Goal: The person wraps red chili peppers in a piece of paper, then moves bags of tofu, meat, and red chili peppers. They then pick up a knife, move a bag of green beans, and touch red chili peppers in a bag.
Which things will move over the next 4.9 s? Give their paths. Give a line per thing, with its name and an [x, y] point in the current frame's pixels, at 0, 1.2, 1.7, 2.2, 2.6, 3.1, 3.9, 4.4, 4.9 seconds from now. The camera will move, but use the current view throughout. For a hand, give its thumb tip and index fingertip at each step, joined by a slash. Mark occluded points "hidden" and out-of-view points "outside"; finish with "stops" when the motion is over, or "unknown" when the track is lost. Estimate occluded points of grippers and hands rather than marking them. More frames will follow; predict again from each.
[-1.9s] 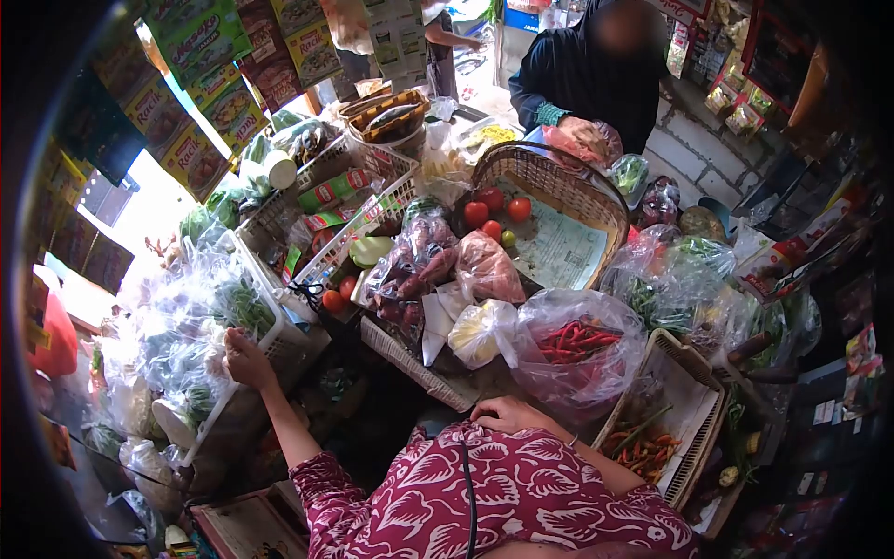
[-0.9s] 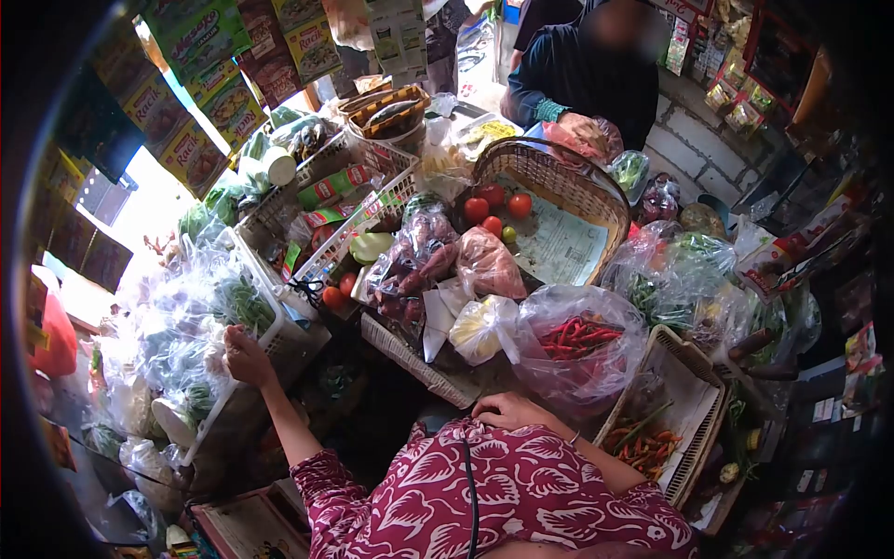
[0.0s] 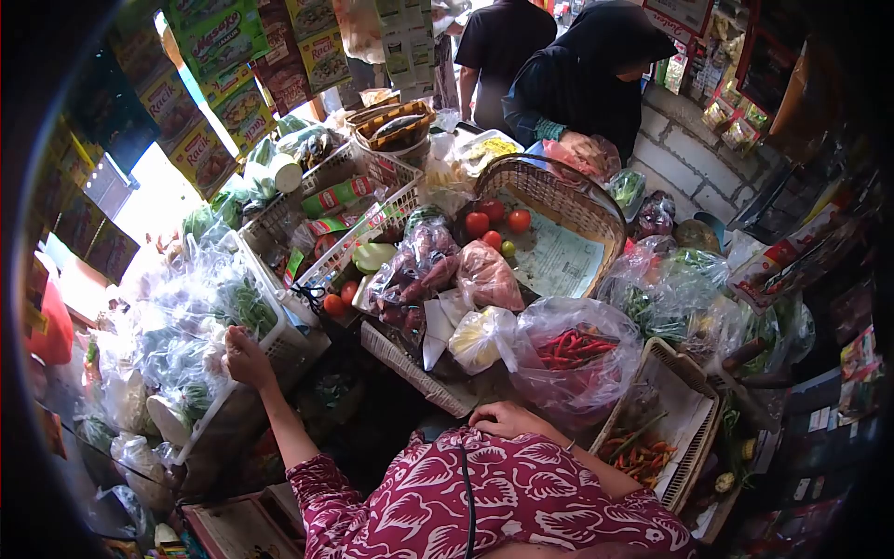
right hand: [478, 423]/[473, 421] [478, 421]/[472, 415] [478, 421]/[473, 415] [478, 421]/[472, 415] [478, 420]/[472, 416] [473, 416]/[466, 412] [506, 284]/[502, 273] [538, 291]/[534, 281] [535, 296]/[538, 290]

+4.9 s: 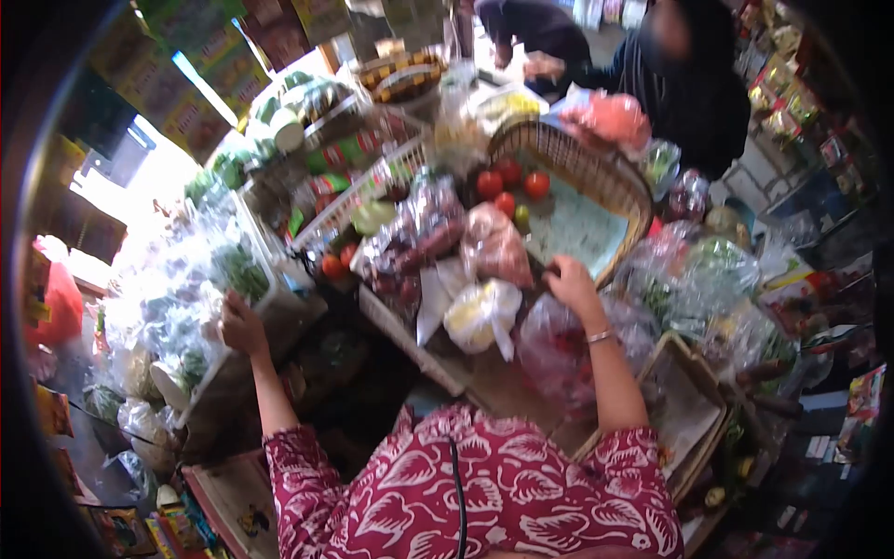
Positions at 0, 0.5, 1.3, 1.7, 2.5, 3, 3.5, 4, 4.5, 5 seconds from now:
right hand: [546, 271]/[550, 265] [552, 257]/[562, 234] [554, 262]/[547, 261] [556, 262]/[547, 259] [549, 260]/[544, 254] [548, 260]/[544, 254] [543, 266]/[543, 256] [508, 290]/[504, 267] [484, 322]/[478, 304] [487, 313]/[488, 306]

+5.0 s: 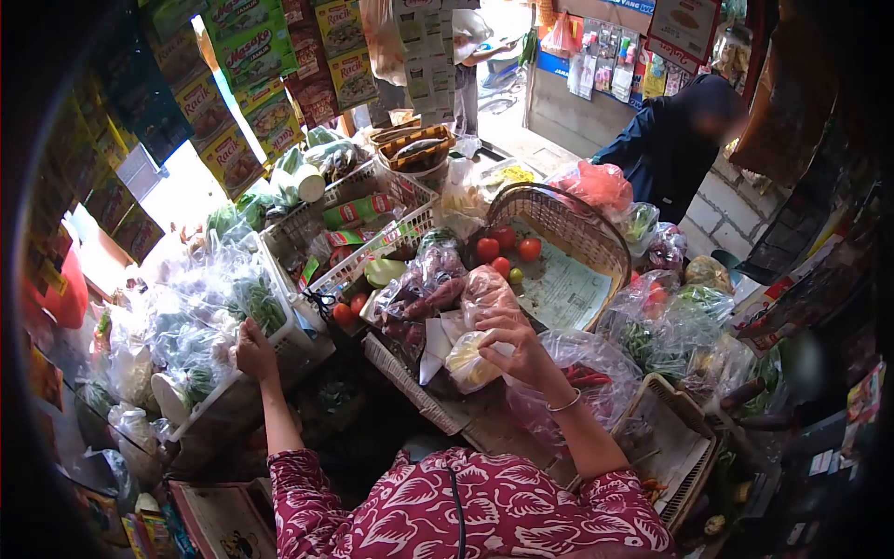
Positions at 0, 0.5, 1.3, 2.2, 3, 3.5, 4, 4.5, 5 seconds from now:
right hand: [485, 352]/[486, 346] [497, 344]/[500, 338] [524, 318]/[525, 309] [629, 311]/[651, 282] [615, 371]/[635, 340] [615, 375]/[631, 342] unknown

